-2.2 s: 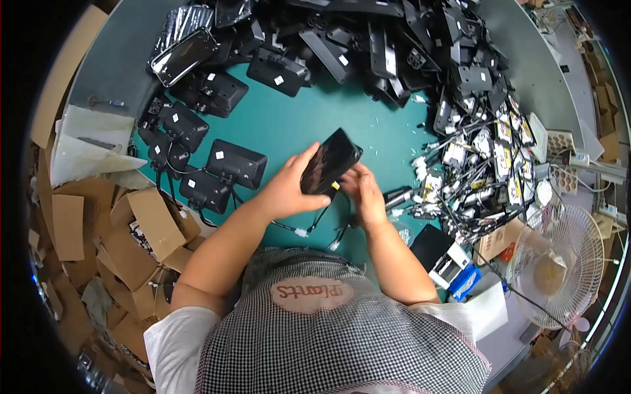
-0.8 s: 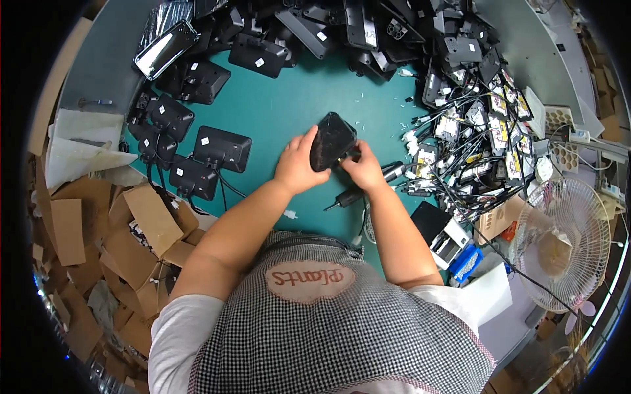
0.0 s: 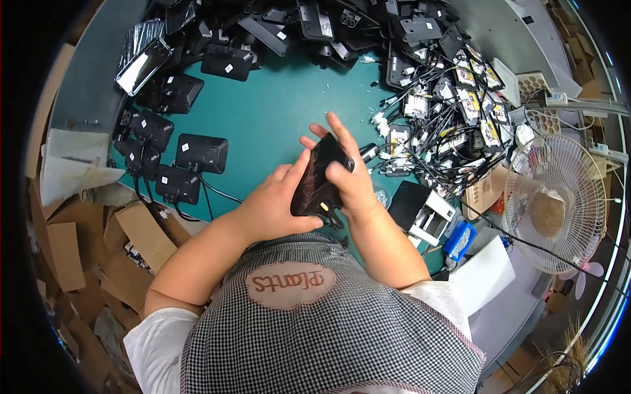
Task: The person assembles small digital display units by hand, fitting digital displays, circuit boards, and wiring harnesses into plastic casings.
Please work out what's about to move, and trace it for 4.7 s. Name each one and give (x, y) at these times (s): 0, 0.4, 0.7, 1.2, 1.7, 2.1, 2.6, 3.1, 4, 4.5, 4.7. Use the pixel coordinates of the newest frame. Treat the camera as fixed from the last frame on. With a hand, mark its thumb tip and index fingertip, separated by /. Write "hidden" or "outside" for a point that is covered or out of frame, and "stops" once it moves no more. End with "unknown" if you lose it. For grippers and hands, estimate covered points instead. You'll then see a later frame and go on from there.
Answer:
black display unit with cable: (321, 177) (306, 168) (299, 168) (217, 123) (207, 120) (216, 118) stops
digital display board with cable: hidden hidden hidden hidden hidden (468, 106) (483, 107) (439, 119) (297, 132) (329, 120) (317, 127)
black plastic back casing: (227, 62) (227, 62) (227, 62) (227, 62) (227, 62) (227, 62) (227, 62) (227, 62) (227, 62) (242, 67) (273, 128)
left hand: (316, 223)/(303, 151) (294, 190)/(273, 164) (291, 191)/(276, 177) (214, 169)/(213, 162) (223, 147)/(214, 124) (219, 147)/(214, 123) (217, 149)/(212, 123) (277, 134)/(271, 98) (270, 119)/(271, 121) (233, 73)/(234, 67) (286, 144)/(290, 136)
right hand: (329, 167)/(329, 118) (363, 131)/(332, 136) (330, 120)/(331, 138) (241, 129)/(241, 110) (230, 124)/(226, 111) (436, 100)/(446, 98) (474, 115)/(479, 117) (444, 128)/(443, 115) (302, 151)/(299, 136) (337, 134)/(329, 123) (330, 139)/(322, 125)

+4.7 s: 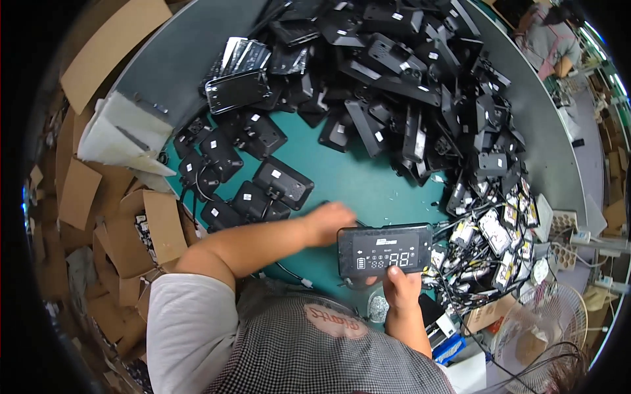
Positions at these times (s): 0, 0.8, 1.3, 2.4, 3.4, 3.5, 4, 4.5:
digital display board with cable: (385, 250) (387, 258) (367, 257) (369, 282) (366, 237) (363, 222) stops
black plastic back casing: (337, 215) (353, 232) (353, 232) (353, 232) (353, 232) (353, 232) (360, 231) (361, 228)
glossy tinted screen cover: (237, 91) (265, 90) (366, 257) (369, 282) (368, 238) (365, 222) stops
left hand: (343, 233)/(349, 228) (270, 95)/(258, 90) (351, 274)/(361, 224) (348, 314)/(373, 260) (338, 264)/(364, 216) (335, 243)/(362, 201) (343, 246)/(353, 205) (345, 245)/(353, 203)
right hand: (393, 267)/(388, 246) (399, 269)/(398, 249) (357, 269)/(356, 253) (380, 283)/(364, 274) (357, 266)/(345, 255) (354, 251)/(352, 252) (355, 246)/(358, 250) (357, 239)/(352, 248)

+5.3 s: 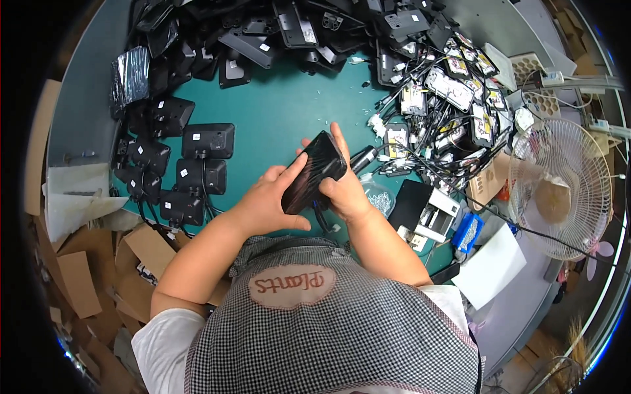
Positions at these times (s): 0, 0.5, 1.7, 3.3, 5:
digital display board with cable: (314, 172) (322, 185) hidden hidden hidden
black plastic back casing: (317, 176) (331, 200) (254, 140) (218, 106) (214, 108)
glossy tinted screen cover: (313, 171) (321, 184) hidden hidden hidden
digital display board with cable: hidden hidden hidden (446, 90) (359, 138)
left hand: (306, 229)/(302, 155) (306, 221)/(310, 169) (245, 139)/(247, 140) (222, 126)/(215, 100) (170, 66)/(131, 71)
right hand: (331, 187)/(337, 126) (347, 161)/(343, 133) (291, 151)/(302, 127) (448, 107)/(463, 90) (373, 143)/(372, 132)

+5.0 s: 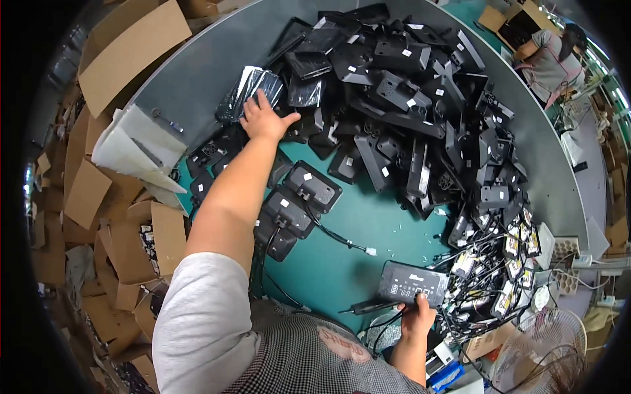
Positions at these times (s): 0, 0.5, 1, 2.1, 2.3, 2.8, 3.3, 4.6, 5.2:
digital display board with cable: (413, 284) (410, 281) (389, 287) (379, 309) (370, 310) (366, 323) (365, 327) (352, 309) (346, 282)
glossy tinted screen cover: (253, 96) (252, 96) (305, 151) (360, 332) (357, 338) (368, 327) (368, 332) (352, 310) (347, 281)
black plastic back casing: hidden hidden hidden hidden hidden hidden hidden (422, 209) (417, 177)
left hand: (295, 116)/(259, 90) (263, 120)/(244, 100) (292, 168)/(296, 153) (340, 339)/(359, 303) (352, 319)/(348, 308) (337, 340)/(370, 306) (334, 341)/(370, 308) (329, 342)/(357, 302) (325, 311)/(342, 264)
right hand: (422, 294)/(424, 282) (418, 291)/(421, 278) (392, 297)/(395, 283) (377, 320)/(376, 309) (378, 317)/(377, 309) (356, 336)/(361, 320) (361, 350)/(357, 335) (383, 301)/(381, 287) (418, 174)/(423, 172)

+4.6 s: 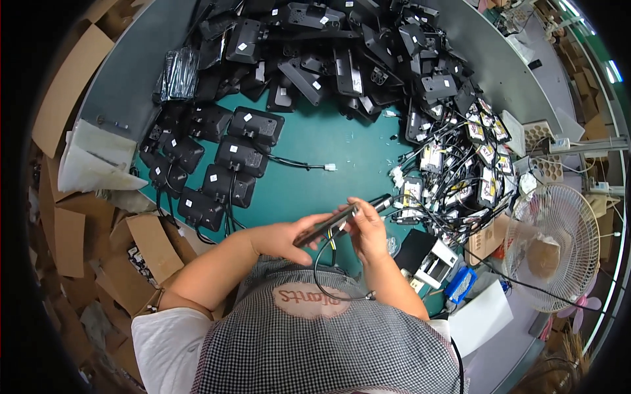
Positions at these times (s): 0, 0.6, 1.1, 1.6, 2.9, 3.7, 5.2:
digital display board with cable: (326, 227) (311, 201) (294, 185) (325, 194) (333, 212) (347, 221) hidden
glossy tinted screen cover: (324, 225) (311, 200) (293, 184) (325, 193) (332, 211) (346, 220) hidden
black plastic back casing: (361, 106) (348, 82) (327, 192) (327, 200) (337, 216) (353, 230) (250, 229)
left hand: (312, 265)/(329, 218) (302, 239)/(301, 184) (289, 223)/(283, 167) (315, 224)/(313, 180) (318, 241)/(323, 194) (327, 253)/(329, 225) (261, 250)/(256, 231)
right hand: (356, 210)/(349, 197) (348, 80)/(354, 77) (339, 206)/(332, 198) (329, 216)/(325, 215) (340, 226)/(359, 184) (391, 193)/(366, 187) (265, 233)/(262, 214)

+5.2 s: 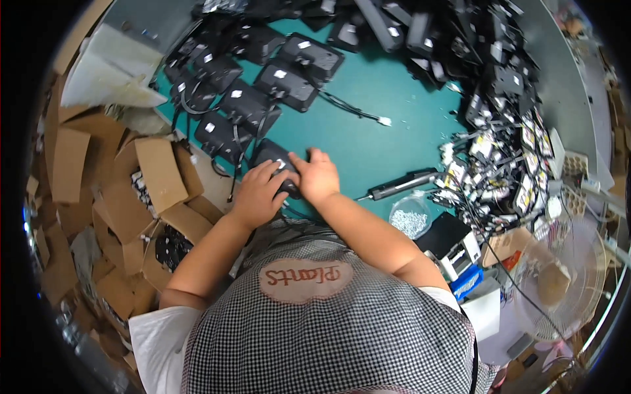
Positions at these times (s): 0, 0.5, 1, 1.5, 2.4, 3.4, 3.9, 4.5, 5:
digital display board with cable: hidden hidden (471, 146) (466, 144) (416, 220) (417, 167) (414, 167) (418, 181) (404, 198)
glossy tinted screen cover: hidden hidden hidden hidden hidden outside outside (406, 160) (398, 181)
left hand: (283, 194)/(283, 171) (277, 194)/(282, 165) (276, 197)/(282, 167) (277, 192)/(282, 163) (381, 204)/(394, 192) outside outside (350, 232)/(375, 193) (372, 187)/(375, 165)
right hand: (291, 175)/(292, 154) (442, 152)/(446, 148) (476, 145)/(482, 152) (459, 146)/(461, 152) (456, 251)/(455, 211) (443, 173)/(428, 154) (424, 175)/(422, 155) (411, 183)/(403, 167) (402, 202)/(405, 181)

